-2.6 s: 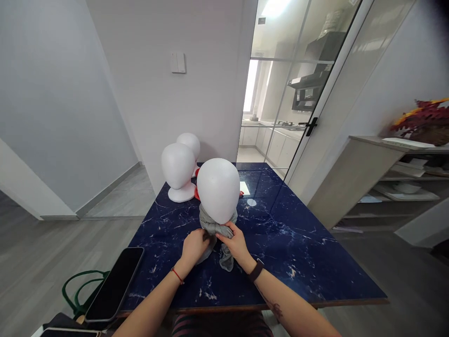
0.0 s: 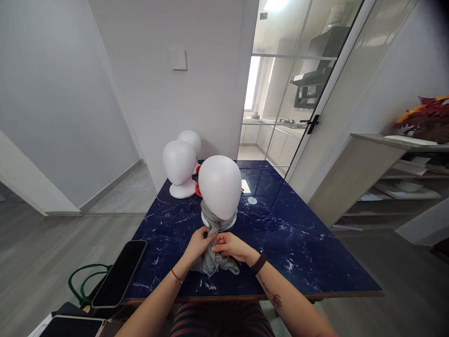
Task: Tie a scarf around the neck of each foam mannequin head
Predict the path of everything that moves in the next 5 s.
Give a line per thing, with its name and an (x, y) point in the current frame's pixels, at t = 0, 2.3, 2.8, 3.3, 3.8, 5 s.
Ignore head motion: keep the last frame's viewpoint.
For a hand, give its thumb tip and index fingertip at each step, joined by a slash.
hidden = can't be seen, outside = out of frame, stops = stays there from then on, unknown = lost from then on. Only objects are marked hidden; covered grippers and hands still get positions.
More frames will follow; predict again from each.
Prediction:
white foam mannequin head: (220, 188) (277, 175) (270, 159) (267, 149) (264, 150) (263, 151)
gray scarf: (213, 234) (258, 221) (262, 199) (261, 182) (260, 178) (258, 179)
left hand: (217, 235)/(212, 237) (256, 209)/(259, 193) (257, 187)/(259, 180) (260, 176)/(259, 166) (262, 192)/(256, 182) (211, 220)/(214, 223)
right hand: (213, 249)/(216, 246) (268, 205)/(278, 195) (265, 184)/(275, 176) (262, 173)/(270, 166) (264, 174)/(274, 169) (215, 221)/(213, 223)

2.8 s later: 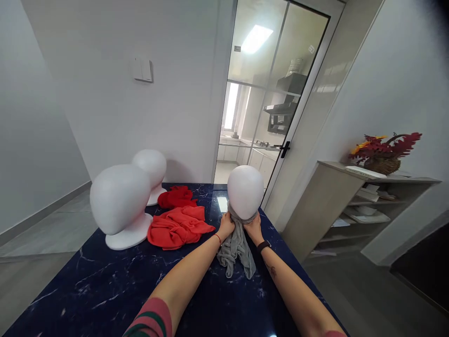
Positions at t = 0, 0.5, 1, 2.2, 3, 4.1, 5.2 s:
white foam mannequin head: (246, 192) (243, 178) (240, 179) stops
gray scarf: (238, 240) (238, 214) (235, 211) (233, 215) stops
left hand: (232, 224)/(235, 214) (237, 208)/(235, 195) (237, 234)/(231, 218) (156, 302)/(160, 308) (152, 308)/(154, 318) (139, 336)/outside (98, 288)/(103, 282)
right hand: (241, 220)/(252, 209) (239, 203)/(248, 194) (240, 206)/(252, 199) (161, 305)/(158, 307) (158, 307)/(158, 309) (168, 322)/(167, 330) (174, 259)/(174, 240)

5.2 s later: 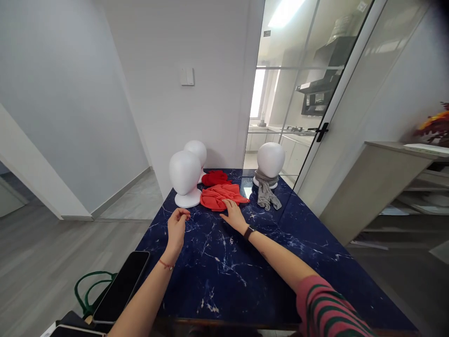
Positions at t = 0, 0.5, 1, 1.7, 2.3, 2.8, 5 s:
white foam mannequin head: (185, 176) (187, 175) (188, 173) (214, 193) (210, 197) stops
coral red scarf: (222, 196) (222, 195) (230, 189) (257, 215) (256, 215) (257, 215) (267, 219)
left hand: (186, 216)/(188, 215) (195, 194)/(184, 188) (200, 191)/(190, 186) (224, 217)/(201, 207) (221, 219)/(199, 210) (220, 222)/(204, 211) (218, 225)/(197, 211)
right hand: (222, 214)/(221, 202) (224, 202)/(224, 198) (237, 196)/(237, 192) (268, 220)/(264, 213) (266, 224)/(264, 218) (266, 226)/(264, 222) (302, 213)/(302, 209)

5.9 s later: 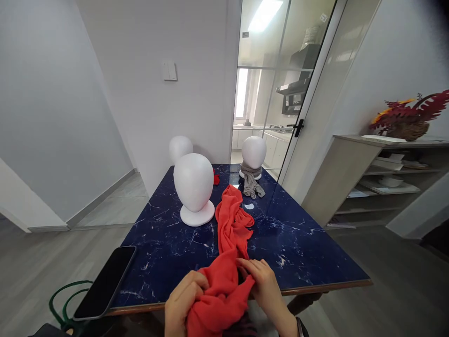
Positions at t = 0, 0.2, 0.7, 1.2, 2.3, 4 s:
coral red scarf: (229, 253) (225, 250) (216, 246) (214, 244) (226, 228) (224, 199)
left hand: (208, 299)/(203, 317) (188, 280)/(187, 280) unknown
right hand: (245, 270)/(237, 261) (240, 256)/(233, 261) (183, 312)/(182, 258) (265, 223)/(254, 214) (267, 185)/(260, 177) (238, 197)/(234, 196)

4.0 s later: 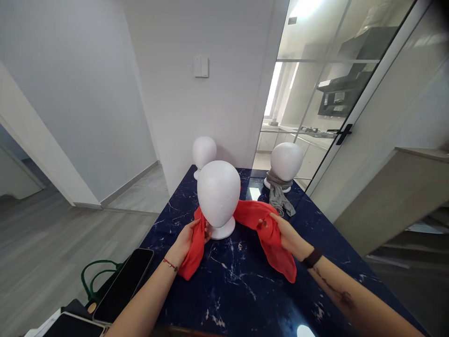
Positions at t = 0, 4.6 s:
coral red scarf: (249, 215) (211, 234)
left hand: (202, 221)/(207, 220) (219, 240)/(218, 229)
right hand: (266, 215)/(262, 213) (233, 252)/(231, 254)

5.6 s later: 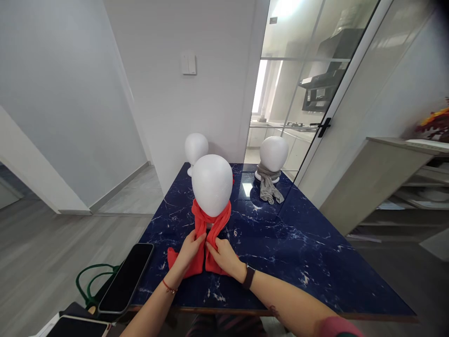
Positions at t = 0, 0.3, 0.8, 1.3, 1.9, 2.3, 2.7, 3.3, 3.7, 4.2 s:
coral red scarf: (208, 227) (207, 233) (213, 236) (215, 235) (213, 229) (215, 227) (212, 224) (213, 224) stops
left hand: (208, 233)/(206, 233) (203, 233)/(205, 236) (214, 229)/(216, 235) (217, 229)/(219, 231) (208, 234)/(207, 221) (208, 226)/(212, 224) (215, 233)/(214, 228) (210, 225)/(215, 219) (209, 227)/(213, 225) (212, 230)/(215, 219)
right hand: (208, 242)/(209, 249) (210, 238)/(208, 245) (212, 246)/(210, 250) (217, 244)/(219, 232) (221, 244)/(224, 242) (214, 239)/(216, 241) (217, 224)/(215, 226) (218, 227)/(218, 220) (219, 224)/(220, 221) (218, 223)/(218, 226)

